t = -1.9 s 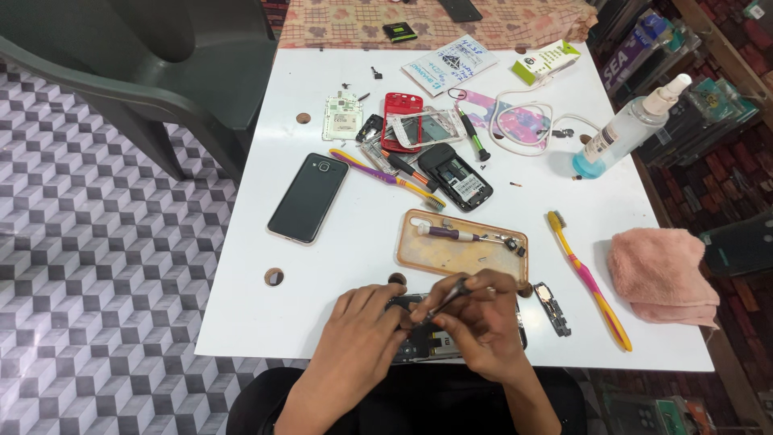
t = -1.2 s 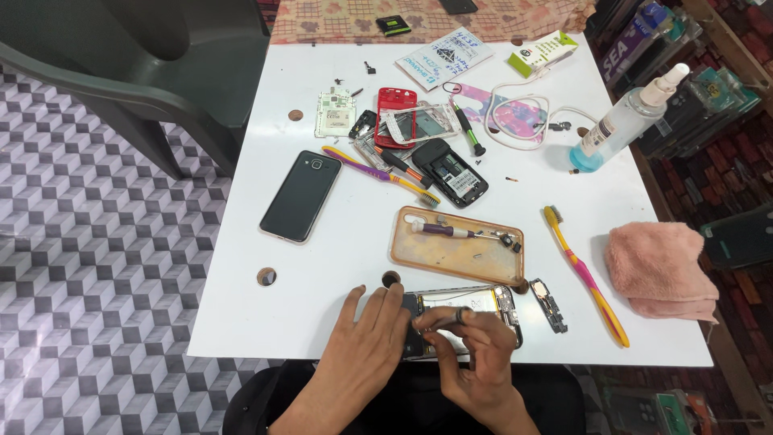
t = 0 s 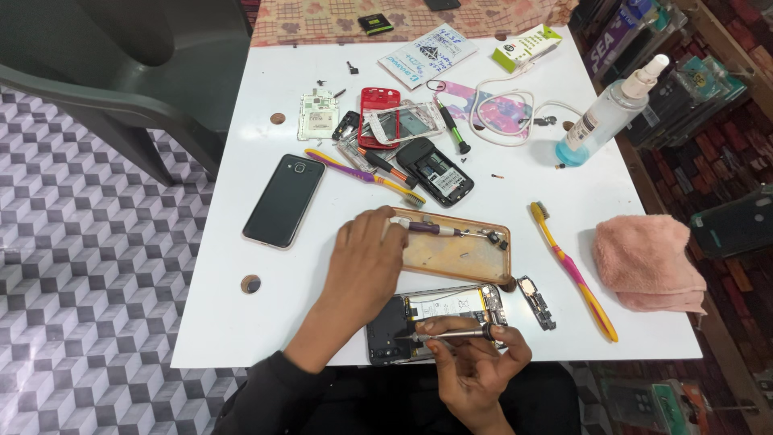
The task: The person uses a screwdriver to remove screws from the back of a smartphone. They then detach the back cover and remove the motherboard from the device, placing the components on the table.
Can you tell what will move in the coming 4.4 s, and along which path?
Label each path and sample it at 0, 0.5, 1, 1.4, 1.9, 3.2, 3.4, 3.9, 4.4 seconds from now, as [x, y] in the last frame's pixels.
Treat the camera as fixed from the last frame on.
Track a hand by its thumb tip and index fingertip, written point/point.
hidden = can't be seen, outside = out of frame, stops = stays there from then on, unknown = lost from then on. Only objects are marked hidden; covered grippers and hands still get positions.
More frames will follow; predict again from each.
silver precision screwdriver: [453, 335] [455, 320] [433, 290] [424, 285] [417, 282] [441, 270] [442, 270] [447, 290] [438, 342]
left hand: [394, 252]/[400, 239] [395, 363]/[374, 288] [395, 373]/[371, 300] [394, 370]/[367, 301] [395, 366]/[380, 302] [416, 379]/[386, 299] [414, 380]/[387, 300] [411, 382]/[387, 300] [405, 381]/[389, 302]
right hand: [437, 340]/[487, 323] [441, 328]/[494, 310] [419, 298]/[458, 272] [412, 293]/[444, 266] [417, 294]/[438, 255] [442, 266]/[475, 233] [444, 265]/[477, 234] [440, 297]/[478, 267] [428, 349]/[464, 328]

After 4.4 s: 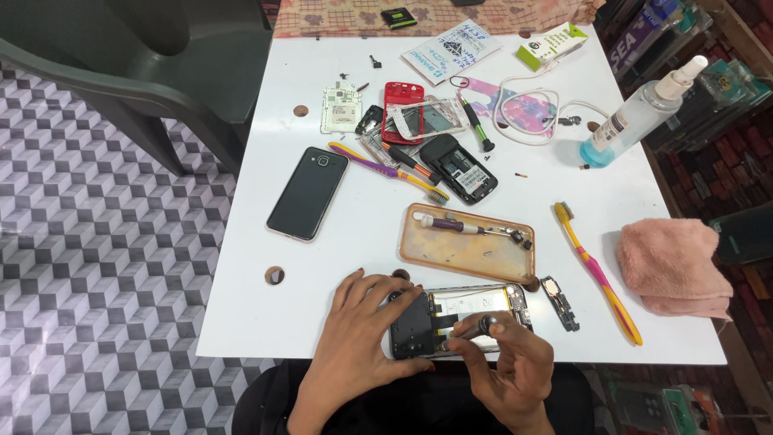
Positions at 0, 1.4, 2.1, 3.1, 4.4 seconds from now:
left hand: [430, 372]/[415, 293] [433, 372]/[413, 297] [428, 374]/[424, 318] [421, 357]/[424, 332] [422, 359]/[422, 338]
right hand: [454, 342]/[494, 322] [447, 351]/[482, 334] [447, 353]/[473, 330] [449, 367]/[478, 334] [469, 344]/[512, 308]

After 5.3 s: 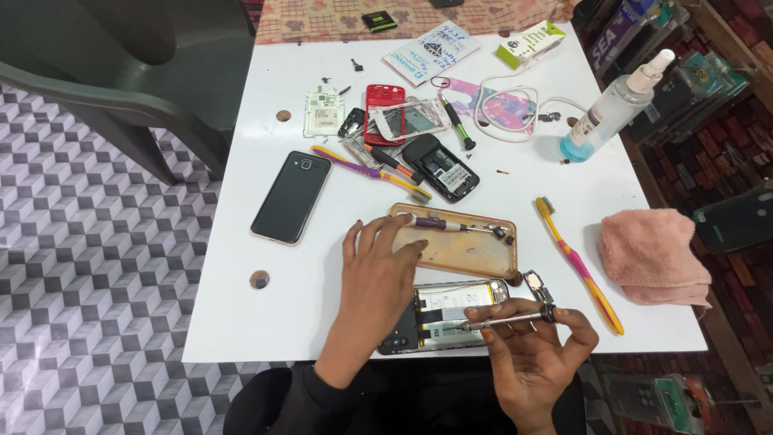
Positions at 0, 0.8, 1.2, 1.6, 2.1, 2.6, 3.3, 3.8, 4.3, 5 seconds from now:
silver precision screwdriver: [507, 320] [408, 331] [396, 335] [386, 339] [400, 333] [404, 331] [398, 335] [423, 320] [436, 318] [397, 268]
left hand: [412, 261]/[423, 244] [362, 340]/[384, 323] [363, 339]/[380, 325] [360, 342]/[376, 325] [361, 344]/[381, 325] [364, 358]/[382, 326] [381, 371]/[377, 322] [386, 366]/[383, 320] [387, 360]/[377, 303] [386, 358]/[357, 289]
right hand: [488, 331]/[541, 298] [394, 350]/[428, 317] [387, 349]/[406, 317] [379, 368]/[394, 337] [391, 358]/[409, 320] [405, 346]/[420, 312] [391, 352]/[408, 316] [409, 338]/[447, 297] [421, 333]/[469, 292] [392, 273]/[421, 242]

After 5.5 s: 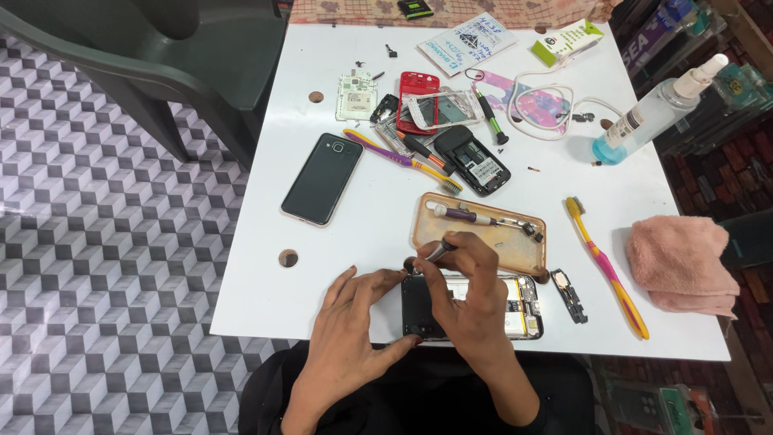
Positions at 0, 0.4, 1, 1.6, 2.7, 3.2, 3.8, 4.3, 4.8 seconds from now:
right hand: [425, 261]/[456, 233] [428, 257]/[464, 233] [419, 258]/[451, 233] [430, 259]/[448, 230] [422, 268]/[443, 234] [418, 277]/[443, 242] [434, 266]/[458, 236] [436, 263]/[464, 230] [436, 263]/[466, 231]

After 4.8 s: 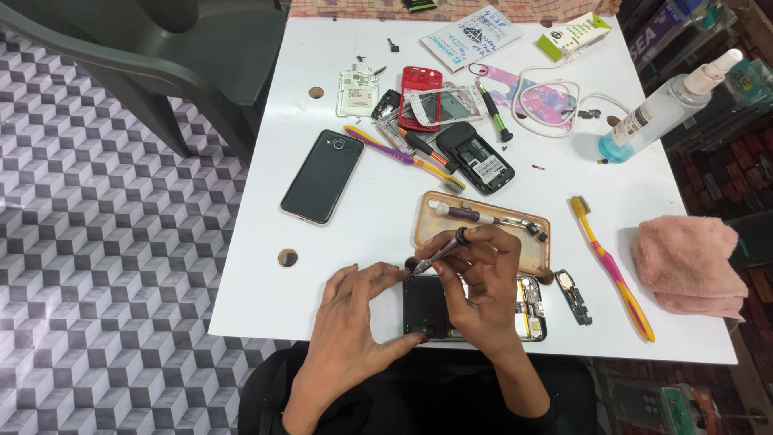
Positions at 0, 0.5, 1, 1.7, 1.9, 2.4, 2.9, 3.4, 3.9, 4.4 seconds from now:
silver precision screwdriver: [437, 255] [439, 261] [525, 240] [443, 291] [429, 300] [429, 301] [430, 301] [442, 302] [550, 268] [481, 268]
left hand: [420, 340]/[384, 270] [403, 302]/[378, 265] [425, 256]/[411, 227] [416, 354]/[406, 257] [418, 353]/[405, 259] [420, 351]/[405, 264] [419, 350]/[406, 262] [412, 345]/[405, 332] [455, 244]/[462, 236] [437, 309]/[430, 253]
right hand: [438, 265]/[468, 232] [437, 272]/[471, 239] [515, 244]/[585, 239] [444, 299]/[467, 267] [427, 317]/[442, 287] [424, 320]/[437, 292] [425, 321]/[441, 292] [438, 313]/[464, 283] [556, 264]/[610, 263] [479, 270]/[516, 253]

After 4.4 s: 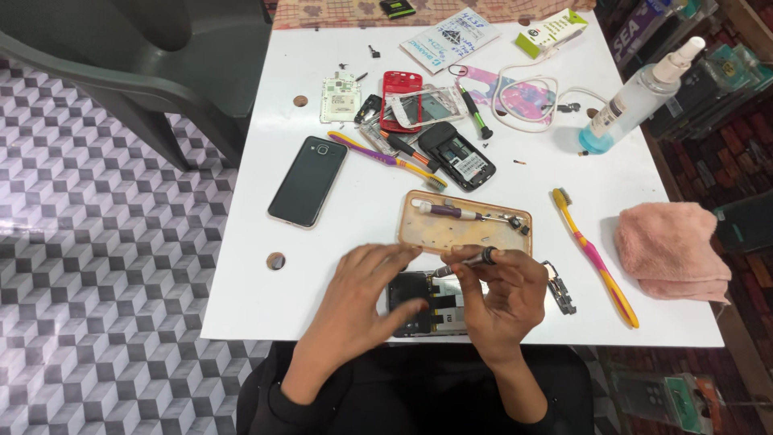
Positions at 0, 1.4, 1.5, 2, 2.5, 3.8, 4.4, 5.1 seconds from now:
silver precision screwdriver: [460, 265] [443, 251] [444, 251] [444, 250] [454, 247] [449, 252] [479, 246] [499, 251]
left hand: [420, 306]/[412, 251] [423, 334]/[403, 243] [420, 333]/[402, 242] [421, 332]/[405, 246] [422, 331]/[402, 247] [425, 332]/[402, 257] [423, 337]/[402, 259] [398, 318]/[387, 295]
right hand: [459, 267]/[492, 249] [433, 270]/[457, 229] [441, 269]/[459, 229] [430, 270]/[461, 230] [446, 264]/[477, 223] [432, 262]/[463, 233] [463, 256]/[514, 227] [482, 256]/[546, 242]

